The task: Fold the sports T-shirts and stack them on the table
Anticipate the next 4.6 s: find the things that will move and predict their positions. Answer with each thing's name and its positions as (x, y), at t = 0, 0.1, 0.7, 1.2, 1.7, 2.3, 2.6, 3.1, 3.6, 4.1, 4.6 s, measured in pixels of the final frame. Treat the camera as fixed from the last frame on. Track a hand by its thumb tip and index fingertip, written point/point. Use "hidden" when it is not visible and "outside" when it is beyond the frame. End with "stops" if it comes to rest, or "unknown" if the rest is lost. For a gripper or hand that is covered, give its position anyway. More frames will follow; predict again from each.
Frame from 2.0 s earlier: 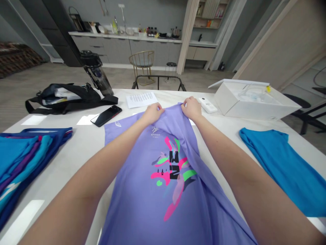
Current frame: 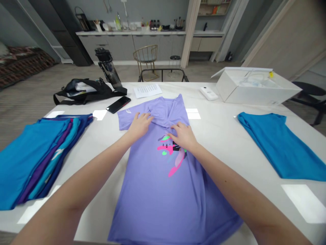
lavender sports T-shirt: (166, 170) (167, 170) (170, 167) (166, 181) (165, 181) (164, 186) (163, 181) (166, 176) (166, 176) (169, 163) (165, 152)
left hand: (147, 123)/(155, 120) (156, 130)/(163, 125) (195, 177)/(200, 169) (204, 225)/(214, 220) outside outside outside (183, 233)/(187, 213) (168, 134)/(172, 131) (165, 113)/(164, 111) (159, 106)/(156, 106)
right hand: (168, 133)/(171, 129) (176, 137)/(178, 132) (227, 184)/(230, 184) outside/(220, 230) outside/(215, 240) outside outside/(209, 241) (202, 212)/(199, 204) (183, 137)/(183, 134) (184, 111)/(185, 111) (183, 99)/(183, 99)

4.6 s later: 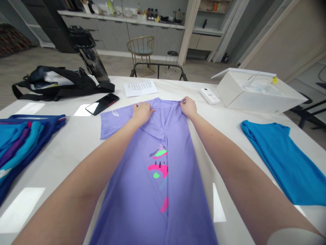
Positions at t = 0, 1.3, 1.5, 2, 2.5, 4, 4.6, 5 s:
lavender sports T-shirt: (159, 170) (159, 200) (159, 200) (159, 200) (159, 200) (162, 188) (163, 188) (165, 182)
left hand: (153, 109)/(150, 108) (172, 143)/(172, 131) (172, 159)/(171, 144) outside/(183, 209) (140, 181)/(144, 171) (171, 98)/(171, 103) (162, 111)/(162, 108) (161, 100)/(160, 100)
right hand: (181, 102)/(182, 101) (174, 135)/(174, 125) (184, 146)/(186, 135) (185, 221)/(182, 192) (175, 187)/(173, 180) (178, 104)/(177, 106) (187, 126)/(188, 128) (191, 116)/(191, 115)

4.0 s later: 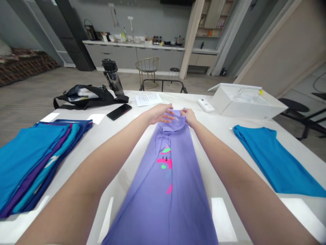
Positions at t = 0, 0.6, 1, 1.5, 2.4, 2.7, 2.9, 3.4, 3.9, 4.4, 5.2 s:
lavender sports T-shirt: (167, 177) (167, 181) (169, 174) (172, 175) (173, 187) (174, 192) (176, 197) (177, 202) (181, 200) (182, 216) (183, 218)
left hand: (173, 106)/(173, 110) (166, 117)/(166, 115) (166, 108)/(164, 108) (171, 118)/(171, 113) (165, 158)/(159, 154) (155, 171)/(151, 169) (158, 184)/(157, 179) (143, 232)/(147, 227) outside outside outside
right hand: (179, 111)/(178, 113) (187, 129)/(188, 131) (190, 120)/(190, 120) (182, 121)/(183, 117) (172, 153)/(167, 146) (165, 161)/(156, 153) (163, 166)/(157, 163) (165, 192)/(157, 186) (174, 237)/(163, 225) outside outside

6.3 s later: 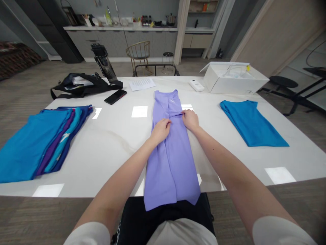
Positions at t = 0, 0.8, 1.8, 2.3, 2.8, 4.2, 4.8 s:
lavender sports T-shirt: (171, 148) (171, 149) (172, 149) (172, 149) (172, 152) (171, 129) (171, 128)
left hand: (169, 124)/(171, 123) (170, 131)/(170, 132) (171, 161)/(170, 148) (165, 168)/(169, 157) (156, 182)/(165, 178) (158, 137)/(155, 139) (156, 128)/(155, 129)
right hand: (184, 114)/(182, 113) (167, 122)/(169, 126) (166, 140)/(164, 131) (171, 163)/(164, 152) (184, 186)/(175, 178) (188, 138)/(189, 134) (187, 127)/(187, 127)

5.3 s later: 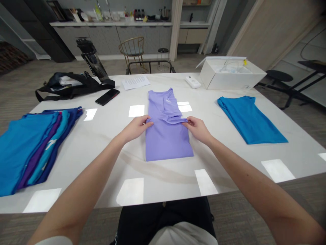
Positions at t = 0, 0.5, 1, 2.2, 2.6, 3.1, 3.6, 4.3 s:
lavender sports T-shirt: (167, 127) (165, 100) (165, 109) stops
left hand: (154, 123)/(152, 125) (151, 71)/(152, 74) (151, 90)/(148, 83) (160, 99)/(161, 95) (160, 103)/(160, 98) (164, 113)/(164, 106) (165, 126)/(165, 117) (161, 141)/(161, 131)
right hand: (183, 123)/(184, 124) (178, 73)/(177, 75) (175, 87)/(174, 85) (163, 99)/(163, 94) (167, 102)/(167, 97) (170, 111)/(170, 105) (170, 124)/(169, 116) (170, 138)/(171, 129)

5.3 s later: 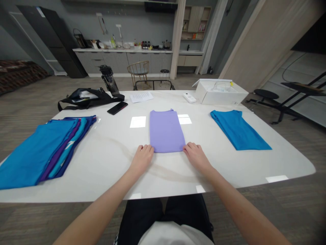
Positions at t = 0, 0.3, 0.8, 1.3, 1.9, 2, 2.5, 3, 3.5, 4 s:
lavender sports T-shirt: (166, 131) (166, 149) (168, 150) (168, 154) (184, 143) (199, 144) (260, 156) (246, 128) (233, 131) (237, 129)
left hand: (148, 153)/(152, 153) (151, 178)/(153, 175) (149, 128)/(147, 123) (151, 128)/(150, 127) (171, 114)/(173, 112) (184, 113)/(187, 112) (255, 123)/(253, 122) (229, 110)/(226, 108) (216, 111)/(212, 107) (245, 140)/(243, 139)
right hand: (185, 149)/(184, 151) (191, 172)/(188, 170) (172, 126)/(171, 117) (171, 125)/(172, 123) (214, 124)/(209, 119) (234, 129)/(229, 122) (325, 145)/(317, 137) (259, 106)/(256, 104) (238, 111)/(238, 108) (263, 136)/(262, 135)

